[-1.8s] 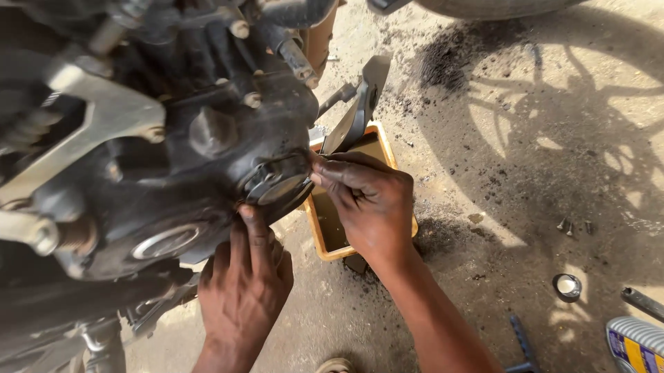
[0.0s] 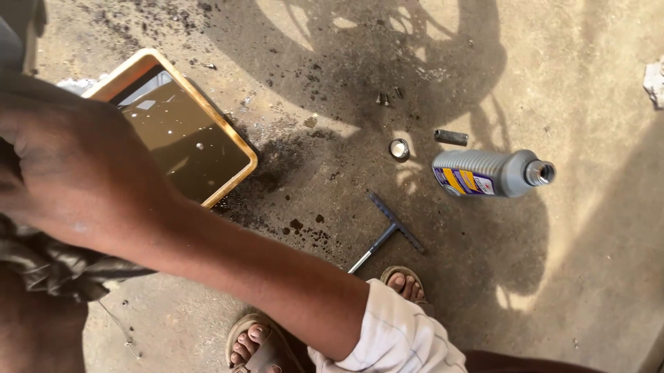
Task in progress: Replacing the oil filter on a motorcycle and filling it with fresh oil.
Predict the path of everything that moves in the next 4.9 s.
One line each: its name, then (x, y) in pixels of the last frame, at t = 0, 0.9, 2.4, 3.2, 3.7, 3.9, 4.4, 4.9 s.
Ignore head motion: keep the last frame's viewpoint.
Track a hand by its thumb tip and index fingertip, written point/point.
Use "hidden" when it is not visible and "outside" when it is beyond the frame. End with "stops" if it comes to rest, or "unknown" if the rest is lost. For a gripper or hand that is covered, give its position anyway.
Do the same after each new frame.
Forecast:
right hand: outside (346, 104)/(359, 115) outside outside unknown

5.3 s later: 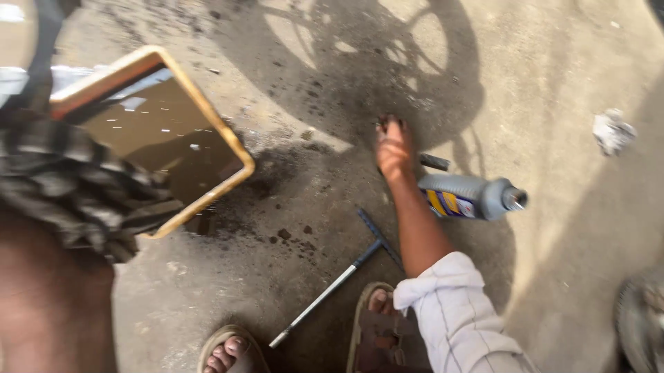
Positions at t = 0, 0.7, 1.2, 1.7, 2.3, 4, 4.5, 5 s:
dark striped rag: (83, 192) (101, 188) hidden hidden hidden hidden hidden hidden
small metal bolt: (380, 124) (257, 122) (46, 117) (35, 154) (24, 144) hidden hidden hidden
small metal bolt: (378, 108) (378, 108) (378, 108) (378, 108) (378, 108) (378, 108) (378, 108) (326, 107)
left hand: (36, 150)/(105, 163) (0, 146)/(37, 189) (25, 135)/(63, 139) unknown
right hand: (390, 137)/(389, 126) (136, 132)/(137, 117) (68, 115)/(86, 98) (61, 129)/(78, 118) (44, 133)/(71, 113) outside/(3, 77) (245, 86)/(243, 84) (299, 94)/(305, 82)

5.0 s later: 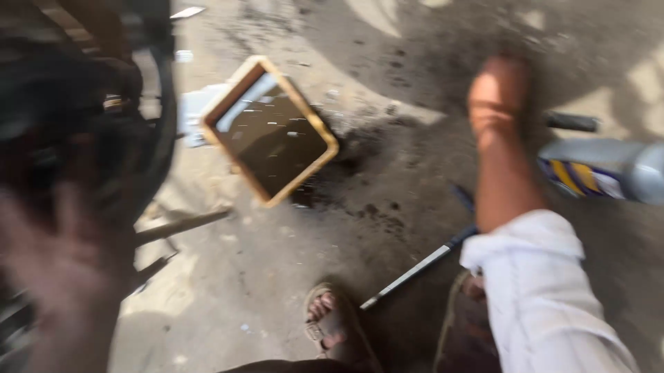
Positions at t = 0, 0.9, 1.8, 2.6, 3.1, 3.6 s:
small metal bolt: (416, 130) (45, 284) outside hidden hidden hidden
left hand: (103, 188)/(70, 153) (195, 291)/(203, 271) (185, 305)/(185, 290) (184, 296)/(183, 296) (183, 298)/(180, 292) (175, 298)/(175, 289)
right hand: (422, 72)/(430, 53) (157, 210)/(154, 209) (131, 219)/(131, 209) (120, 224)/(139, 209) (122, 219)/(150, 214) (114, 212)/(145, 230)

